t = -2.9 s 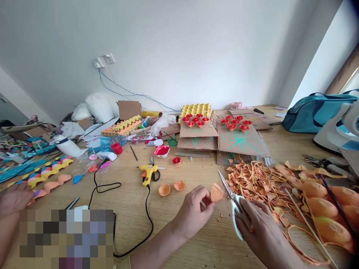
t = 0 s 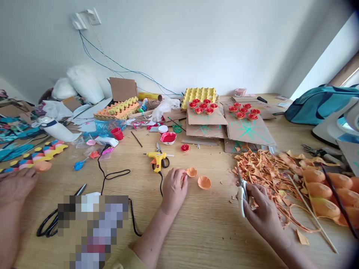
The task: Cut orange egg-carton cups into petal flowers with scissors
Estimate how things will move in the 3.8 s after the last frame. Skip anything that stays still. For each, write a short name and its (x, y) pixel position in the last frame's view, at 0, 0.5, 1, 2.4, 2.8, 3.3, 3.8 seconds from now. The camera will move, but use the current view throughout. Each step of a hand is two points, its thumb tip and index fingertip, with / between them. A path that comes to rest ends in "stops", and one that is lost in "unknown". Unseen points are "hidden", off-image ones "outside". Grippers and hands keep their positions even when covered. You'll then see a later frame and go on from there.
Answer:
white-handled scissors: (241, 188) (238, 193) (233, 196) (230, 204) stops
orange egg-carton cup: hidden (178, 174) (212, 182) (226, 192) stops
left hand: (184, 177)/(187, 176) (179, 179)/(180, 180) (209, 179)/(206, 182) (223, 192)/(220, 192) (223, 192)/(219, 193) (224, 192)/(220, 193) (226, 192)/(224, 196)
right hand: (241, 197)/(240, 192) (239, 203)/(238, 198) (236, 208)/(239, 209) (233, 218)/(235, 205) (233, 219)/(235, 205) (235, 221)/(239, 214) (235, 223)/(239, 214)

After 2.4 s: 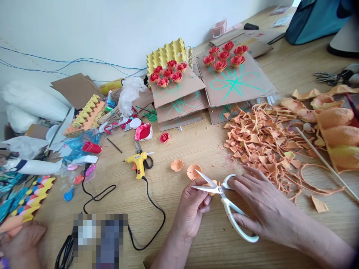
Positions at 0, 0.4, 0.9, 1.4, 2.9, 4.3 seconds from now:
white-handled scissors: (223, 194) (224, 196) (224, 197) (224, 197) (236, 177) (236, 180)
orange egg-carton cup: (214, 187) (214, 188) (213, 190) (214, 191) (213, 197) (217, 191)
left hand: (209, 189)/(209, 186) (209, 191)/(207, 188) (209, 192)/(207, 188) (210, 194)/(211, 193) (212, 195)/(208, 200) (222, 202)/(213, 180)
right hand: (229, 211)/(229, 195) (229, 214)/(228, 197) (231, 217)/(235, 208) (231, 219)/(234, 208) (235, 192)/(232, 192) (225, 201)/(227, 192)

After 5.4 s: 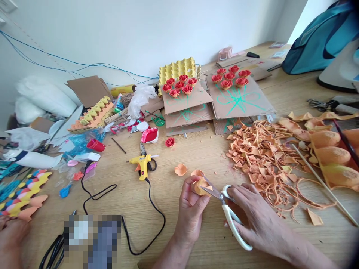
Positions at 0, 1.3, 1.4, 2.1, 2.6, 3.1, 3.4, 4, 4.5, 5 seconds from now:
left hand: (209, 196)/(199, 181) (212, 201)/(203, 184) (212, 201)/(202, 183) (209, 199)/(199, 180) (205, 197)/(197, 179) (202, 196)/(197, 183) (200, 194)/(196, 188) (197, 193)/(194, 185) (205, 199)/(197, 179) (208, 203)/(198, 175)
right hand: (225, 216)/(231, 210) (227, 226)/(232, 214) (228, 225)/(232, 215) (229, 222)/(234, 220) (230, 213)/(233, 216) (228, 215)/(234, 218) (228, 214)/(233, 216) (228, 216)/(229, 211) (227, 221)/(230, 216) (230, 221)/(233, 215)

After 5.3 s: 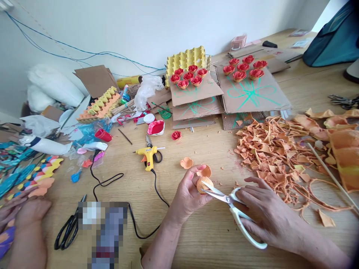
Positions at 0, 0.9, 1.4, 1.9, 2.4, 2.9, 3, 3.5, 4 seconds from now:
white-handled scissors: (231, 202) (233, 205) (238, 199) (234, 191) (237, 192) (248, 187) (248, 188) (240, 202) (237, 198)
orange egg-carton cup: (205, 185) (204, 187) (206, 188) (208, 187) (210, 187) (213, 193) (212, 191) (212, 191) (210, 185)
left hand: (216, 197)/(205, 169) (215, 200)/(204, 169) (214, 201)/(206, 174) (203, 183)/(205, 180) (204, 187)/(208, 173) (209, 191)/(212, 185) (209, 189)/(211, 188) (211, 192)/(211, 183) (208, 184)/(206, 185)
right hand: (236, 216)/(239, 212) (237, 220)/(244, 220) (240, 209)/(243, 214) (237, 205)/(244, 208) (236, 206)/(246, 214) (251, 198)/(252, 214) (248, 200)/(249, 212) (242, 215)/(248, 225) (237, 211)/(245, 217)

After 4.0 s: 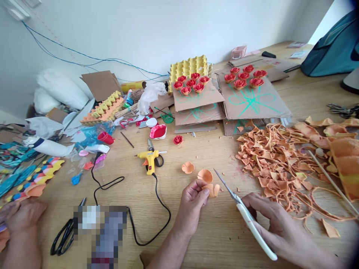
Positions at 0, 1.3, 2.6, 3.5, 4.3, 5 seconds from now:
white-handled scissors: (240, 205) (229, 202) (232, 209) (232, 210) (236, 203) (240, 198)
orange egg-carton cup: (211, 191) (217, 193) (221, 198) (210, 194) (214, 198) (223, 210)
left hand: (210, 189)/(208, 190) (215, 192)/(214, 191) (217, 198)/(217, 197) (217, 196)/(217, 200) (215, 196)/(215, 197) (225, 210)/(218, 212)
right hand: (240, 218)/(247, 224) (235, 217)/(236, 212) (236, 228)/(236, 217) (237, 228)/(237, 221) (241, 216)/(245, 220) (242, 211)/(244, 217)

